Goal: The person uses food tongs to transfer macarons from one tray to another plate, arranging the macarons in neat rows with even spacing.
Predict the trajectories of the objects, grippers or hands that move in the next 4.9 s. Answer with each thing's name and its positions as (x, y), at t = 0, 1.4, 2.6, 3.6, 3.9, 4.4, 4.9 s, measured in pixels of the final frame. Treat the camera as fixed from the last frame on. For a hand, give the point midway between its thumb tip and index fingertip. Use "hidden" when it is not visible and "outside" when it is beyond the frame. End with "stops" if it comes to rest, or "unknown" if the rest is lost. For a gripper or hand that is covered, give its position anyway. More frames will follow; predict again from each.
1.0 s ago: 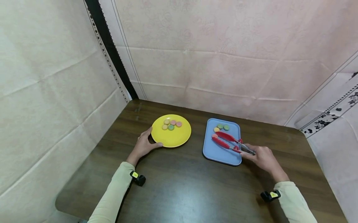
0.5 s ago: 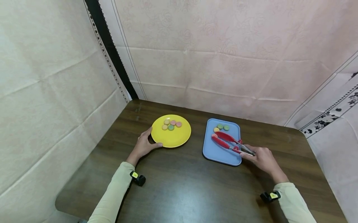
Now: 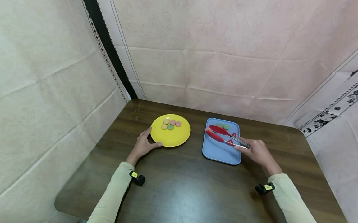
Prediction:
red-tipped metal tongs: (227, 137) (194, 130) (241, 129) (243, 133) (244, 133) (231, 129) (206, 126)
pink macaron: (208, 129) (177, 127) stops
green macaron: (225, 126) (225, 126) hidden (225, 126) (226, 125) (212, 121) (187, 121)
right hand: (236, 144) (202, 134) (249, 134) (251, 139) (252, 139) (239, 135) (214, 131)

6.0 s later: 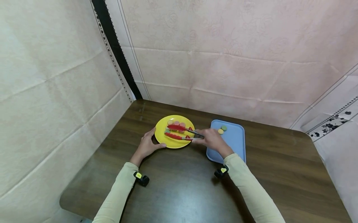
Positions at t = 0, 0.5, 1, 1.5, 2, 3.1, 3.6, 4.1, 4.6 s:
red-tipped metal tongs: (185, 133) (202, 127) (236, 130) (240, 134) (244, 134) (242, 134) (239, 128) (220, 122) (202, 123)
green macaron: (224, 128) (224, 128) (224, 128) (224, 128) (224, 128) (224, 127) (220, 119) (200, 115) (182, 119)
right hand: (192, 137) (210, 133) (244, 136) (249, 141) (252, 141) (249, 140) (247, 134) (228, 127) (210, 128)

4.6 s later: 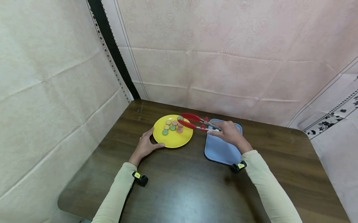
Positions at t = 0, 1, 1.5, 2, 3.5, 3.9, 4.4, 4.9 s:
red-tipped metal tongs: (200, 123) (189, 134) (203, 129) (230, 130) (234, 135) (221, 131) (203, 134) (196, 136)
green macaron: (180, 118) (171, 132) stops
yellow macaron: hidden hidden hidden hidden (216, 127) (202, 123) (185, 129) (178, 132)
right hand: (208, 127) (197, 137) (211, 133) (237, 135) (242, 141) (229, 136) (211, 138) (204, 140)

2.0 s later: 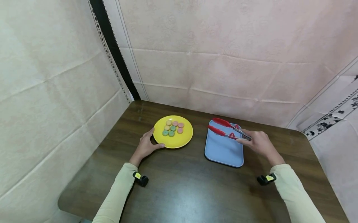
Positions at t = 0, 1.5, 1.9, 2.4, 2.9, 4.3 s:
red-tipped metal tongs: (230, 130) (234, 136) (221, 131) (203, 134) (197, 136) (271, 142)
yellow macaron: hidden (216, 128) (202, 124) (185, 130) (178, 132) (177, 135)
right hand: (237, 136) (242, 142) (229, 137) (211, 139) (204, 140) (274, 152)

